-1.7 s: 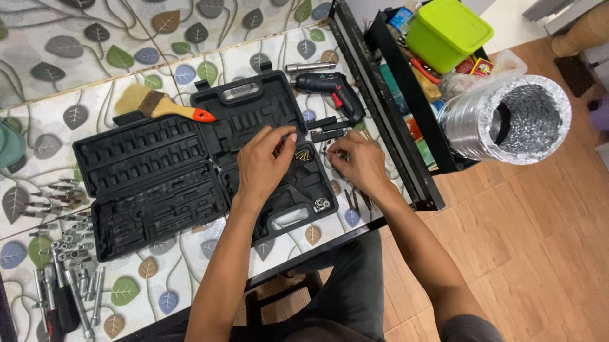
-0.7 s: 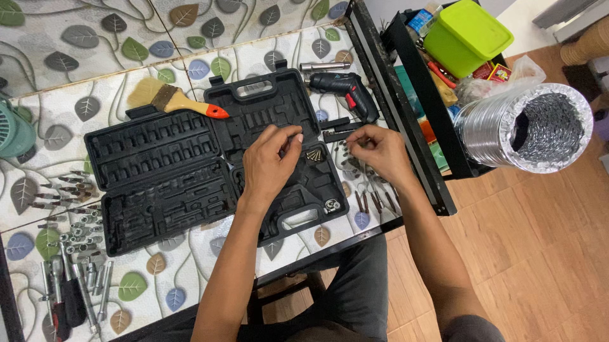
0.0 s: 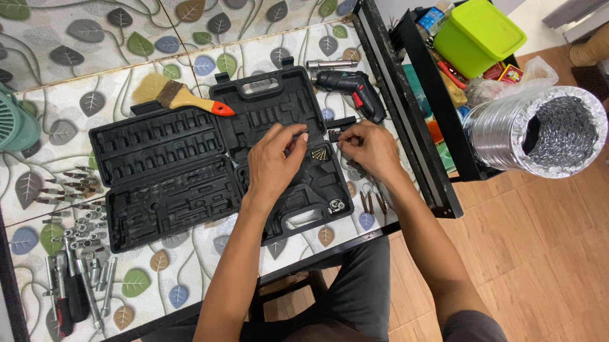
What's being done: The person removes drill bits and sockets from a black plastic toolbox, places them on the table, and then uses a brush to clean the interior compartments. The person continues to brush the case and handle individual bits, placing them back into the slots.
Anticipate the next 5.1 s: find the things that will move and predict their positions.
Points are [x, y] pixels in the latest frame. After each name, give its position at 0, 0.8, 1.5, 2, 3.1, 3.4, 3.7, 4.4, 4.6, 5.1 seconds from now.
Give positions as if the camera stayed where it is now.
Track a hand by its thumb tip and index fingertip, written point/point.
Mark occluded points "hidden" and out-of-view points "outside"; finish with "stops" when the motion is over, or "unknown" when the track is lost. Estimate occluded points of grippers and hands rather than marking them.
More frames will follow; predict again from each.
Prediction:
left hand: [305, 138]/[303, 128] [304, 140]/[302, 131] [308, 164]/[304, 142] [296, 164]/[302, 144] [302, 163]/[302, 150] [312, 163]/[314, 157] [306, 163]/[311, 155] [299, 164]/[302, 153] [299, 166]/[300, 155] [302, 169]/[301, 157]
right hand: [341, 145]/[344, 137] [318, 162]/[321, 154] [370, 167]/[369, 156] [363, 194]/[362, 186] [321, 155]/[323, 148] [359, 187]/[360, 181] [354, 196]/[356, 190] [313, 162]/[315, 154] [313, 159]/[314, 152] [333, 159]/[329, 151]

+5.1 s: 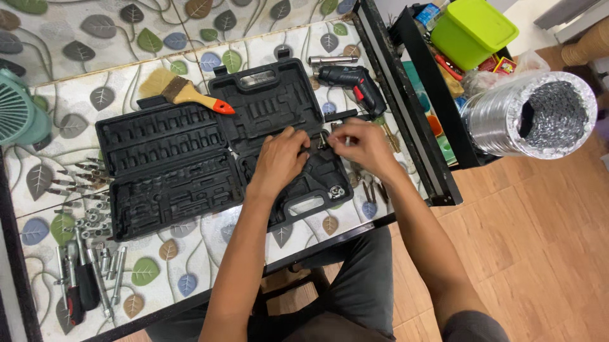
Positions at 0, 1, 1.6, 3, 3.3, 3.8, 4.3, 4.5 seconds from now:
left hand: [306, 157]/[304, 145] [293, 158]/[290, 157] [362, 180]/[359, 176] [316, 145]/[313, 143] [331, 170]/[331, 168] [341, 172]/[338, 168] [318, 144]/[309, 143] [315, 145]/[309, 141]
right hand: [335, 146]/[331, 138] [372, 190]/[371, 181] [366, 188]/[367, 178] [364, 187]/[365, 181] [362, 191]/[365, 179] [362, 185]/[363, 178] [367, 177]/[370, 170] [372, 179]/[374, 172]

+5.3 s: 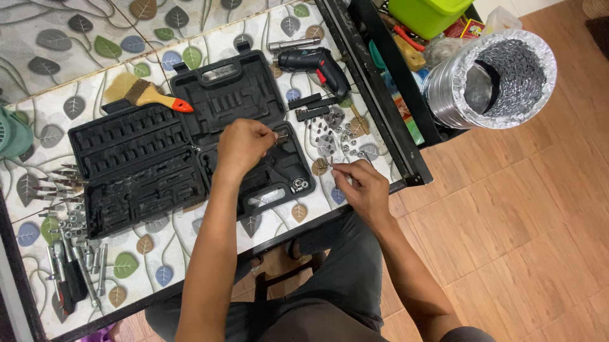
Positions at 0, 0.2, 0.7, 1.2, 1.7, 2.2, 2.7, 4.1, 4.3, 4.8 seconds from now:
left hand: [274, 135]/[271, 138] [279, 135]/[281, 131] [282, 138]/[276, 140] [315, 183]/[311, 179] [279, 138]/[278, 135] [286, 137]/[280, 132] [291, 136]/[286, 131] [276, 139]/[275, 135] [277, 141]/[276, 141] [326, 171]/[323, 169]
right hand: [334, 173]/[335, 163] [330, 172]/[331, 164] [330, 177]/[331, 168] [325, 182]/[323, 169] [330, 168]/[330, 162] [331, 169]/[332, 162] [335, 173]/[337, 164] [333, 173]/[336, 170] [335, 176]/[338, 172] [332, 178]/[334, 167]

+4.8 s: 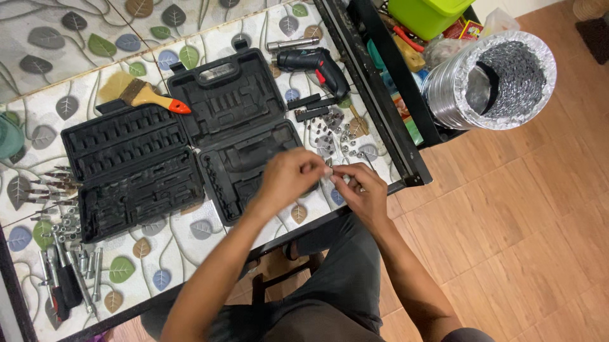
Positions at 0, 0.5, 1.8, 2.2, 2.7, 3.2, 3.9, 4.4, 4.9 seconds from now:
left hand: [328, 171]/[325, 169] [304, 181]/[300, 168] [283, 209]/[286, 196] stops
right hand: [333, 179]/[336, 168] [345, 167]/[344, 162] [318, 172]/[317, 168] [346, 174]/[344, 169] [316, 177]/[314, 167] [305, 174]/[305, 167] [354, 170]/[354, 166] [311, 189]/[313, 183] [305, 184]/[307, 179]

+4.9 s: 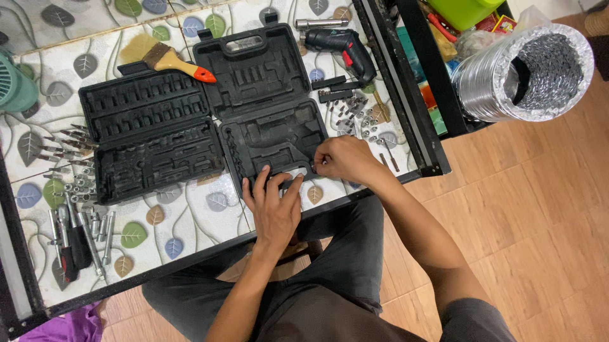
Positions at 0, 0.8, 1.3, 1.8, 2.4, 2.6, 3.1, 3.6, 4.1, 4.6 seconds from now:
small silver socket: [318, 162] [318, 162] [318, 162] [325, 153] [383, 149] hidden hidden hidden hidden hidden
small silver socket: [325, 163] [325, 163] [325, 163] [325, 163] [325, 163] [325, 163] [325, 163] [327, 158] [329, 152] [384, 152]
right hand: [320, 168]/[321, 163] [378, 156]/[381, 152] [324, 164]/[329, 157] [330, 158]/[331, 153] [382, 154]/[386, 150] [383, 156]/[388, 152] [331, 164]/[330, 157] [325, 158]/[325, 156] [333, 155]/[332, 146] [384, 158]/[385, 156]

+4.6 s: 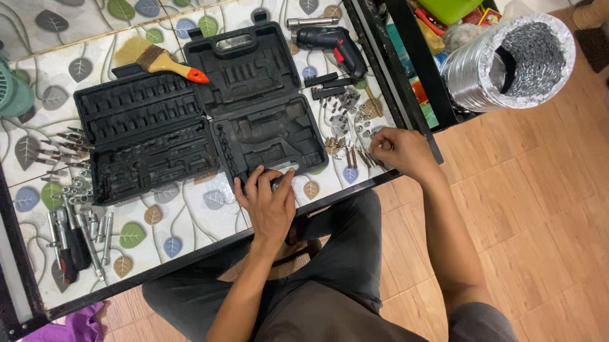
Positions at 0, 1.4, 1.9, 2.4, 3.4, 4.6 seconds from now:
paintbrush with orange-tipped wooden handle: [162, 62] [162, 62] [162, 62] [153, 66] [329, 129] [312, 175]
left hand: [291, 188]/[293, 173] [292, 186]/[293, 172] [216, 207]/[206, 200] [209, 208]/[204, 202] [208, 209]/[202, 203] [215, 211]/[209, 203]
right hand: [375, 151]/[376, 150] [369, 164]/[369, 151] [284, 148]/[285, 136] [189, 94]/[177, 63] [325, 134]/[329, 114] [304, 183]/[308, 157]

